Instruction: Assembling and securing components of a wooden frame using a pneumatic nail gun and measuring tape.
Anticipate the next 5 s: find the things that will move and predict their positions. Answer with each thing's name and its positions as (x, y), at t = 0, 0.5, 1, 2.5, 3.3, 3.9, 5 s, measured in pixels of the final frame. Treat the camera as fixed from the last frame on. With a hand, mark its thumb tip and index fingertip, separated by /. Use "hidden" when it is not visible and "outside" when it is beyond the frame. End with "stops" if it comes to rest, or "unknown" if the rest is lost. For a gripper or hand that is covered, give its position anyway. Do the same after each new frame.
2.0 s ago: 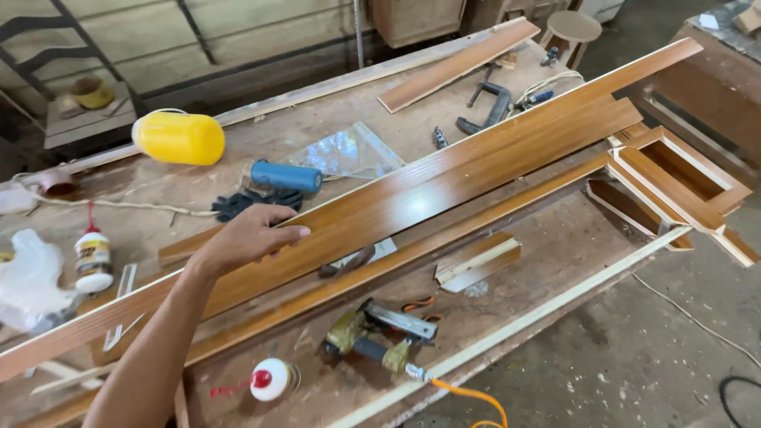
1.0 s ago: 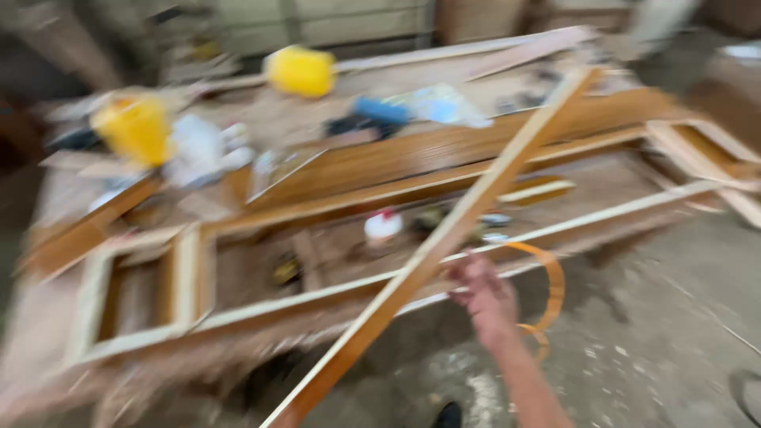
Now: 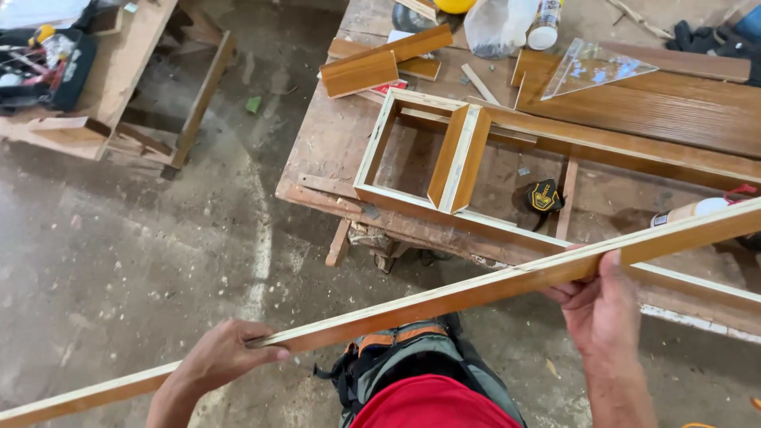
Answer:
long varnished wooden trim strip: (380, 317) (329, 276) (262, 231) (244, 168) (237, 158) (237, 152) (220, 129)
left hand: (288, 355)/(279, 349) (273, 289)/(261, 287) (208, 226)/(199, 224) (179, 155)/(160, 157) (177, 140)/(154, 145) (182, 136)/(160, 141) (291, 160)/(292, 163)
right hand: (618, 259)/(577, 255) (462, 251)/(434, 247) (384, 209)/(412, 187) (317, 184)/(339, 170) (322, 184)/(349, 175) stops

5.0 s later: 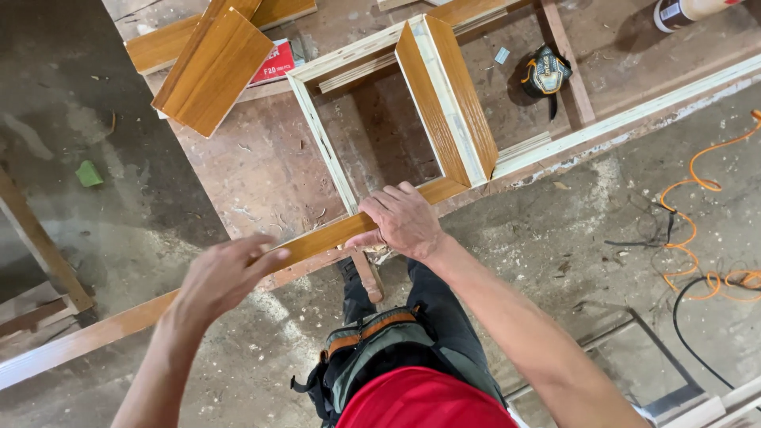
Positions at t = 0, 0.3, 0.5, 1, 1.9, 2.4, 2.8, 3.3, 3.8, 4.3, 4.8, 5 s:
long varnished wooden trim strip: (167, 307) (186, 292) (185, 291) (183, 287) (338, 191) (443, 148) (446, 144) (408, 159) (390, 182) (379, 216) stops
black and yellow tape measure: (546, 74) (546, 74) (546, 74) (546, 74) (529, 59) (465, 185) (470, 176) (544, 114) (543, 116) (543, 112) (582, 99) (542, 122)
left hand: (284, 252)/(273, 245) (306, 246)/(297, 241) (307, 244)/(297, 237) (307, 243)/(296, 241) (341, 188)/(319, 195) (441, 150)/(424, 158) (449, 146)/(430, 160) (413, 169)/(395, 176) (392, 190)/(383, 220) (382, 227)/(372, 239) (382, 234)/(366, 253) (382, 235)/(370, 255)
right hand: (348, 248)/(369, 210) (359, 251)/(367, 200) (432, 177)/(431, 152) (492, 157)/(487, 145) (519, 74)/(542, 32) (472, 203)/(446, 153) (478, 195)/(457, 139) (548, 131)/(520, 95) (545, 128)/(518, 96) (545, 126)/(518, 95) (565, 105)/(579, 55) (528, 129)/(539, 77)

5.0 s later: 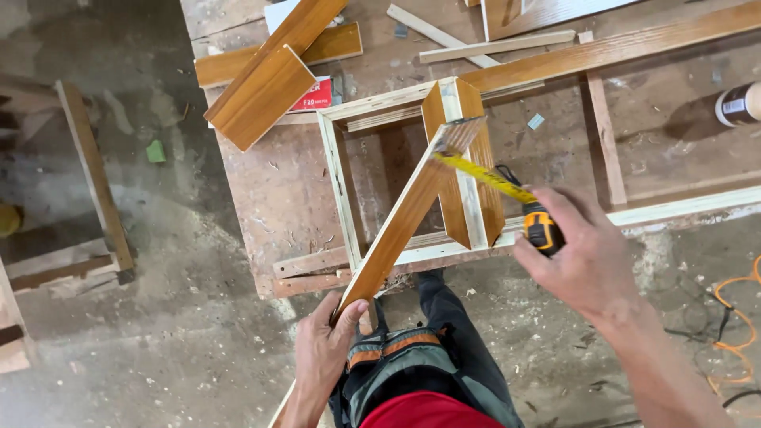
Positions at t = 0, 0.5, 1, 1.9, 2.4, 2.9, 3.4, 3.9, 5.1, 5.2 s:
long varnished wooden trim strip: (366, 282) (370, 279) (372, 284) (311, 320) (298, 312) (296, 299) (298, 293) (303, 286) (298, 281) (292, 279)
black and yellow tape measure: (542, 228) (539, 235) (542, 241) (591, 160) (552, 163) (554, 169) stops
left hand: (364, 304)/(352, 317) (366, 307)/(360, 312) (366, 308)/(361, 318) (296, 338)/(294, 338) (298, 323)/(284, 315) (298, 307)/(284, 300) (298, 300)/(286, 294) (295, 291)/(285, 286) (297, 285)/(287, 280) (297, 282)/(287, 283)
right hand: (522, 237)/(540, 189) (518, 240)/(530, 194) (522, 244)/(533, 200) (576, 174)/(598, 121) (542, 185)/(557, 130) (473, 241)/(473, 230) (453, 252)/(458, 244) (452, 249)/(462, 244) stops

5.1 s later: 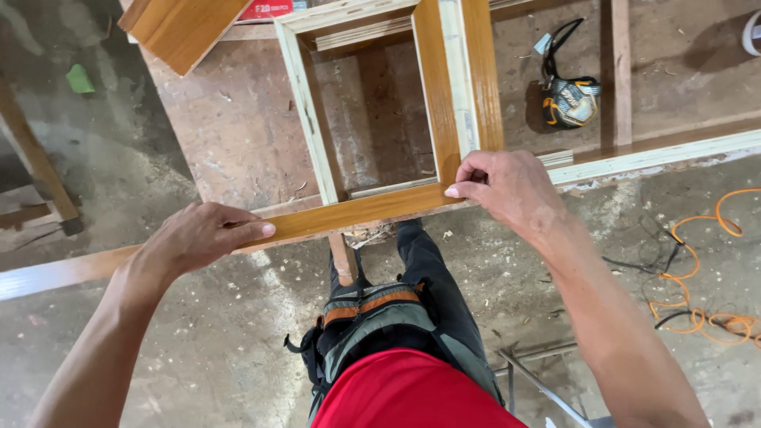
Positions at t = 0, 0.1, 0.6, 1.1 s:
long varnished wooden trim strip: (271, 228) (264, 226) (238, 229) (254, 226)
left hand: (270, 233)/(257, 228) (270, 230)/(257, 231) (271, 227)/(260, 222) (245, 229)/(224, 254)
right hand: (452, 193)/(464, 184) (453, 191)/(464, 182) (452, 193)/(464, 186) (449, 192)/(444, 166)

